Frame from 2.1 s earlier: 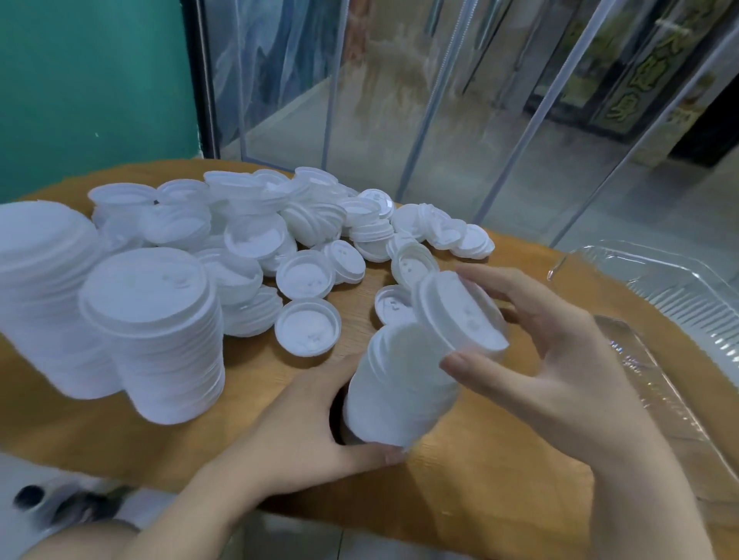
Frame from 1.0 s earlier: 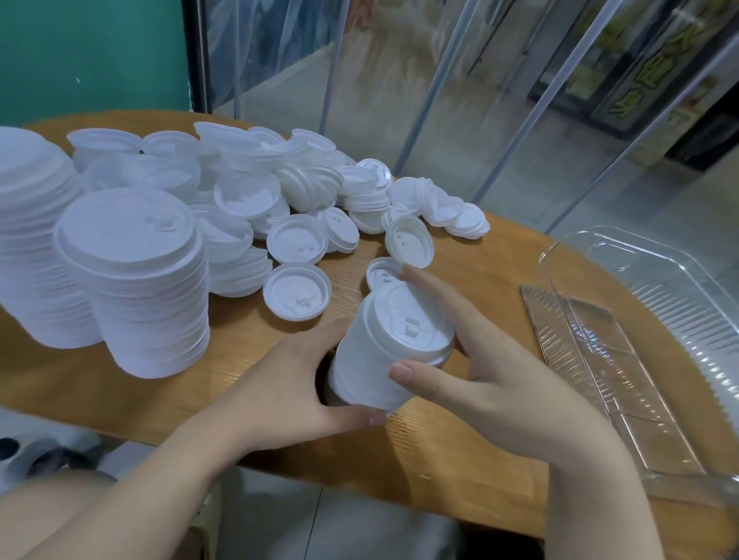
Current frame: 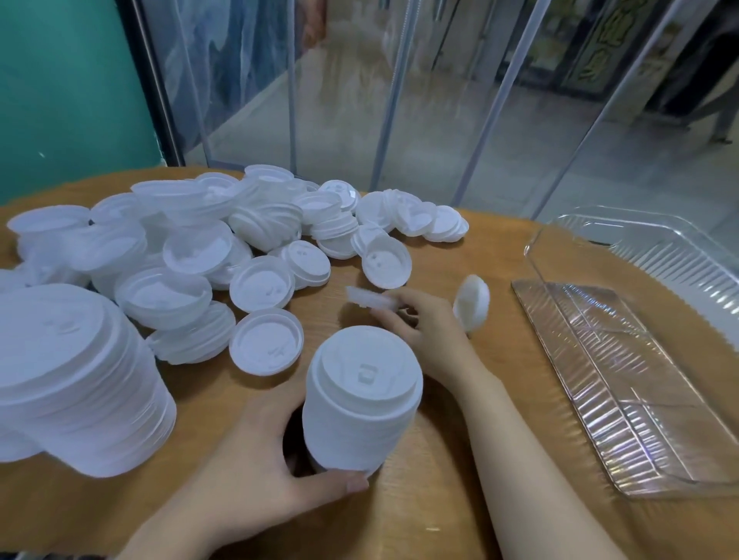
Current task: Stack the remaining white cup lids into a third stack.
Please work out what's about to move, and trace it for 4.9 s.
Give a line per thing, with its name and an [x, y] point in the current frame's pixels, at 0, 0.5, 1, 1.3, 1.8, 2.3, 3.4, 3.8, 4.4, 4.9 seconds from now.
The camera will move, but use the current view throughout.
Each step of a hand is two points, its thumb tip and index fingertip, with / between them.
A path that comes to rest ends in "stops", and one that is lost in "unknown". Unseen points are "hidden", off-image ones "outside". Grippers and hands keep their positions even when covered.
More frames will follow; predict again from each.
white cup lid: [373, 299] [394, 326] [414, 289] [373, 348] [353, 383] [371, 362] [369, 363] [369, 365] [371, 362] hidden
white cup lid: [471, 303] [504, 331] [504, 331] [504, 331] [504, 331] [504, 331] [453, 339] [450, 341] [440, 311] [368, 367]
left hand: [372, 485]/[371, 377] [376, 489]/[373, 382] [372, 481]/[365, 387] [369, 475]/[360, 386] [372, 474]/[359, 378] [369, 474]/[358, 389] [375, 481]/[356, 405] [374, 487]/[359, 405] [367, 475]/[358, 398] [372, 476]/[359, 380]
right hand: [377, 311]/[381, 316] [414, 319]/[430, 298] [396, 309]/[420, 273] [390, 389]/[389, 290] [367, 425]/[360, 329] [454, 329]/[443, 292] [478, 332]/[472, 321] [435, 355]/[464, 324] [445, 335]/[450, 274] [363, 403]/[376, 315]

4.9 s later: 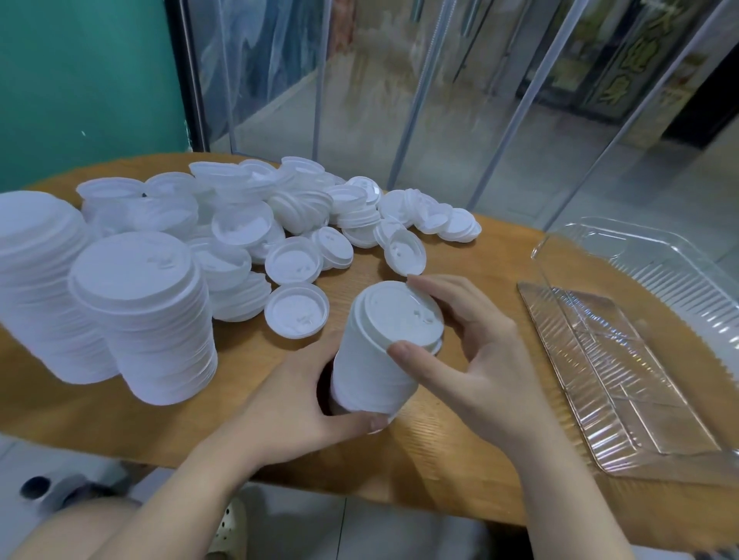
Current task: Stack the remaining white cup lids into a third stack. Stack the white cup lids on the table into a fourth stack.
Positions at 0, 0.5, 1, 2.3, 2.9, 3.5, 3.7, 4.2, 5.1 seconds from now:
tall stack of white cup lids: [380, 354] [381, 352] [389, 361] [246, 349] [234, 341] stops
white cup lid: [400, 315] [399, 321] [406, 324] [243, 301] [238, 304] stops
white cup lid: [404, 253] [404, 253] [404, 253] [404, 253] [404, 253] [404, 253] [406, 253] [438, 276] [439, 358]
left hand: [386, 422]/[380, 343] [387, 421]/[381, 342] [373, 432]/[372, 347] [245, 424]/[219, 388] [345, 476]/[334, 435] [421, 354]/[397, 302] [422, 354]/[397, 302] [419, 349]/[394, 302] [446, 392]/[441, 338]
right hand: [392, 345]/[404, 282] [387, 367]/[405, 278] [396, 419]/[394, 356] [266, 409]/[265, 355] [417, 359]/[420, 341] [415, 300]/[432, 271] [394, 283]/[421, 236] [421, 292]/[454, 249] [446, 359]/[429, 343]

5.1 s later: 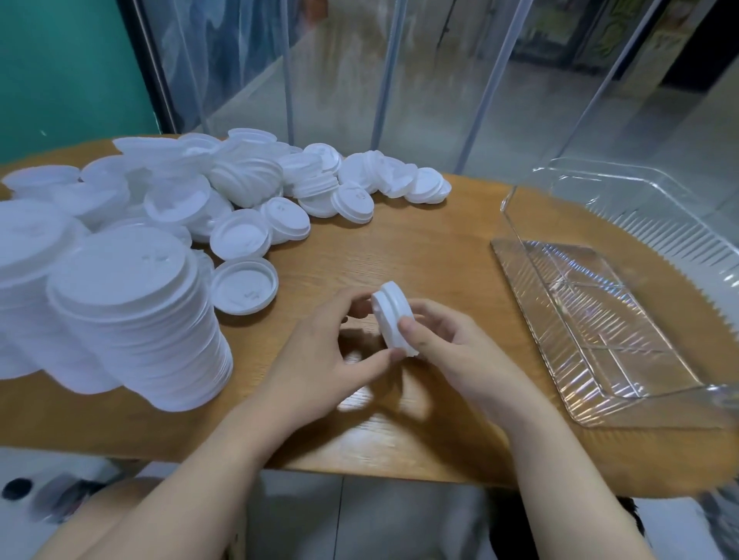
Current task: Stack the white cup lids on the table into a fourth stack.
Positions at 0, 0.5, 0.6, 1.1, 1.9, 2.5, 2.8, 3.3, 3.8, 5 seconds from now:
white cup lid: [390, 320] [377, 322] [369, 329] [364, 334] [350, 340] hidden hidden hidden hidden hidden
white cup lid: [401, 314] [421, 314] [422, 312] [437, 306] [386, 321] [363, 329] [360, 333] [344, 350] stops
white cup lid: [244, 285] [244, 285] [244, 285] [244, 285] [244, 285] [244, 285] [244, 285] [244, 285] [245, 285] [374, 284]
left hand: [398, 354]/[390, 298] [390, 349]/[371, 300] [385, 352]/[362, 301] [388, 360]/[358, 297] [377, 364]/[351, 306] [375, 368]/[351, 303] [374, 368]/[351, 304] [376, 372]/[350, 320] [352, 380]/[326, 316] [361, 386]/[331, 317]
right hand: [393, 318]/[381, 305] [413, 314]/[410, 295] [418, 314]/[417, 292] [460, 294]/[449, 298] [382, 347]/[397, 297] [358, 361]/[375, 307] [366, 314]/[375, 296] [316, 261]/[318, 255] [266, 272]/[271, 271] [468, 275]/[463, 259]

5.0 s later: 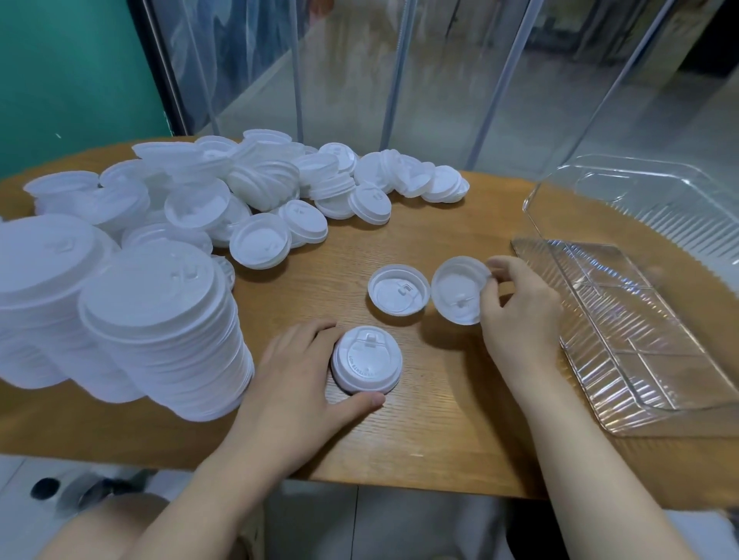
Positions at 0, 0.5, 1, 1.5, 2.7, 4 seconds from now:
white cup lid: [398, 290] [398, 290] [398, 290] [398, 290] [396, 291] [430, 311]
white cup lid: [462, 290] [463, 342] [434, 341] [419, 334] [375, 361] [375, 361]
right hand: [493, 279]/[487, 262] [469, 329]/[469, 317] [466, 353]/[459, 312] [415, 361]/[426, 309] [415, 318]/[421, 293] [414, 329]/[436, 287]

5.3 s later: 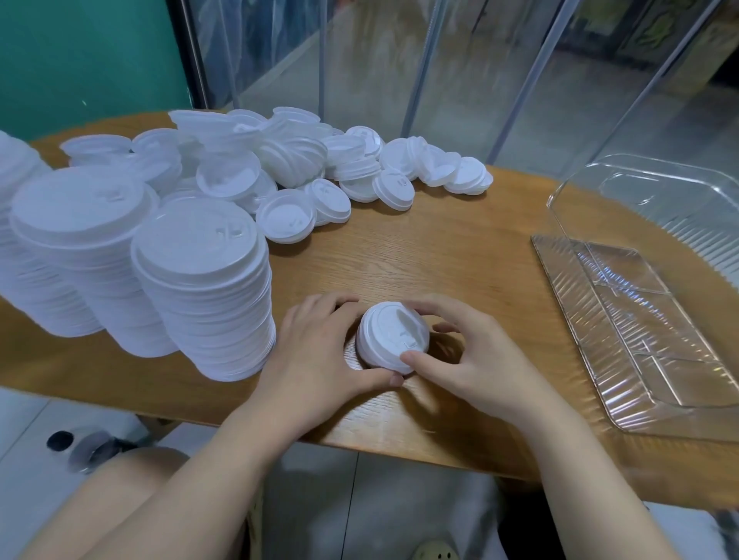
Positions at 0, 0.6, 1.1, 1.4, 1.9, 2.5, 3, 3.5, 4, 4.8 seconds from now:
white cup lid: [395, 334] [394, 336] [392, 331] [392, 252] [392, 252] [392, 252] hidden hidden hidden hidden
white cup lid: [394, 189] [394, 189] [394, 189] [394, 189] [396, 184] [415, 223] [399, 243] stops
left hand: [409, 378]/[379, 304] [406, 380]/[381, 302] [410, 367]/[384, 301] [420, 316]/[384, 275] [418, 265]/[382, 228] [422, 268]/[386, 228] [413, 271]/[381, 225] [417, 276]/[383, 227] [422, 269]/[389, 227] [420, 262]/[389, 229]
right hand: [406, 356]/[401, 304] [397, 357]/[399, 294] [398, 340]/[401, 285] [433, 238]/[439, 223] [383, 201]/[401, 174] [415, 251]/[416, 207] [399, 277]/[397, 227] [402, 267]/[398, 229] [442, 218]/[446, 206] [440, 198]/[448, 192]

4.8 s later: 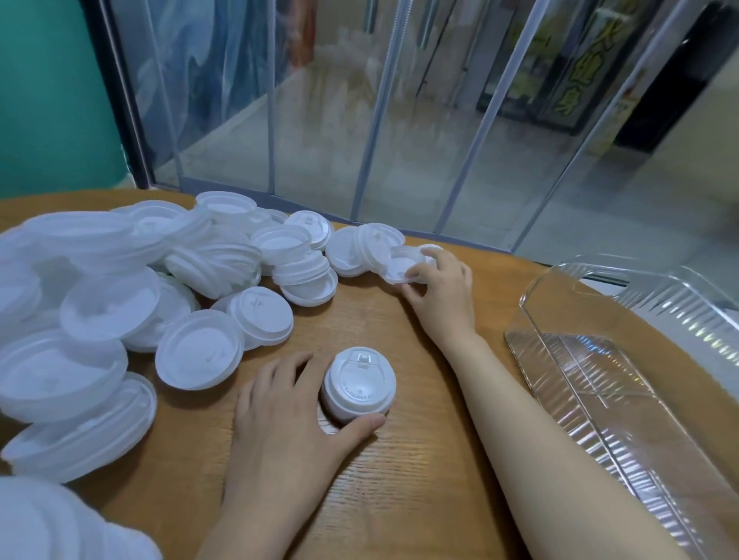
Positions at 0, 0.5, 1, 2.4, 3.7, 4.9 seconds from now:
white cup lid: [404, 266] [428, 339] [430, 344] [360, 379] stops
white cup lid: hidden [403, 291] [403, 291] [403, 291] [407, 296] [412, 333]
right hand: [400, 290]/[409, 284] [445, 328]/[438, 350] [459, 331]/[451, 327] [370, 401]/[378, 342] [413, 330]/[408, 308] [442, 312]/[437, 311]

